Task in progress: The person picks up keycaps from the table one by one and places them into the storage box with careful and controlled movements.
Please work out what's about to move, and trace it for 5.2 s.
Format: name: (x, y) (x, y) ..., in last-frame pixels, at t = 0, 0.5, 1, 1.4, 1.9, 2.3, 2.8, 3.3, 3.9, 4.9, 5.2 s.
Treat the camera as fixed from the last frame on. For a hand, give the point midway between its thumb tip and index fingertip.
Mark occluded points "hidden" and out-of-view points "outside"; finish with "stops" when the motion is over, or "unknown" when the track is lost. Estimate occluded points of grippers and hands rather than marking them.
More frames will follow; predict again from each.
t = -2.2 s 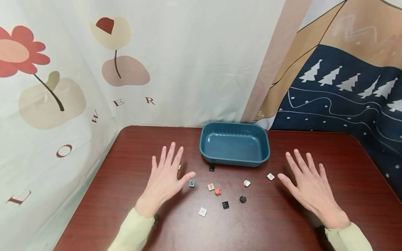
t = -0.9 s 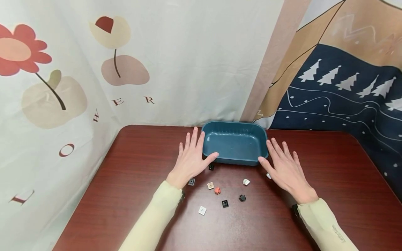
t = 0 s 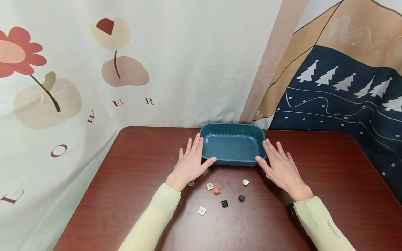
white keycap: (269, 175) (269, 175) (269, 175) (270, 177) (271, 180) (264, 163) (251, 150) (245, 148) (242, 153) (245, 156) (245, 156)
right hand: (256, 151) (263, 152) (261, 172) (261, 181) (263, 181) (257, 166) (244, 151) (237, 148) (237, 152) (237, 162) (238, 169)

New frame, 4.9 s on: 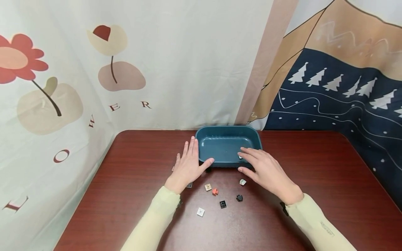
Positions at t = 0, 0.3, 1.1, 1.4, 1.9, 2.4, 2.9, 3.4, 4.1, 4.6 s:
white keycap: (242, 182) (242, 182) (242, 182) (243, 183) (244, 186) (246, 188) (247, 179) (246, 169) (241, 154) (237, 150)
right hand: (233, 162) (234, 169) (234, 189) (234, 189) (238, 190) (241, 190) (242, 181) (240, 172) (234, 155) (230, 151)

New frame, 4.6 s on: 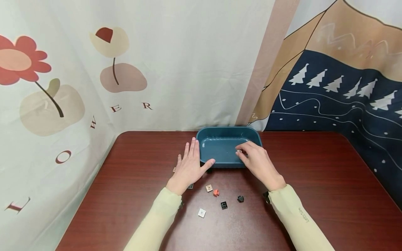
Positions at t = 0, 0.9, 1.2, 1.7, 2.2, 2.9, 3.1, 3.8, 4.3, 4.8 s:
right hand: (231, 152) (228, 152) (229, 150) (231, 154) (232, 162) (231, 176) (230, 179) (228, 198) (232, 202) (233, 198)

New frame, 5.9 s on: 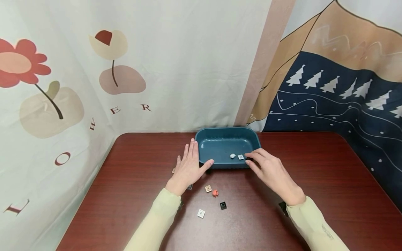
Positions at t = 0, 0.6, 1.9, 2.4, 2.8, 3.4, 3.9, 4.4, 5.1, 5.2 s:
black keycap: (247, 159) (246, 151) (237, 154) stops
right hand: (241, 160) (239, 151) (234, 145) (246, 149) (248, 155) stops

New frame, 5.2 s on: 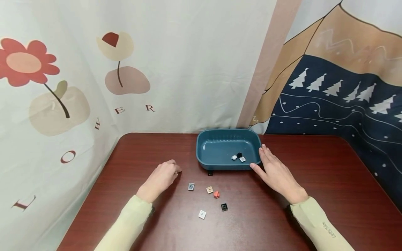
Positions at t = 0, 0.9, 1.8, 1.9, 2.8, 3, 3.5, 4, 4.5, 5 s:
beige keycap: (177, 172) (196, 159) (216, 156) stops
left hand: (172, 174) (193, 161) (214, 158) (214, 157) (213, 159) (208, 162) (200, 179) (203, 186) (199, 185) (201, 182)

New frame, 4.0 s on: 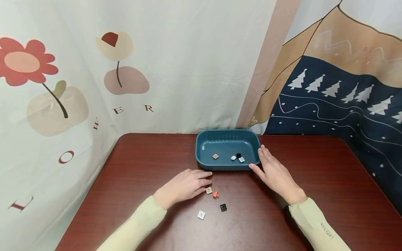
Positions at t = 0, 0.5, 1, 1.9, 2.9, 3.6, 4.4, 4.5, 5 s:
black keycap: (209, 176) (205, 177) (205, 177) (202, 177) (210, 159) (214, 154) hidden hidden hidden
left hand: (202, 187) (199, 186) (200, 183) (195, 183) (207, 162) (212, 157) (213, 153) (213, 152) (210, 154)

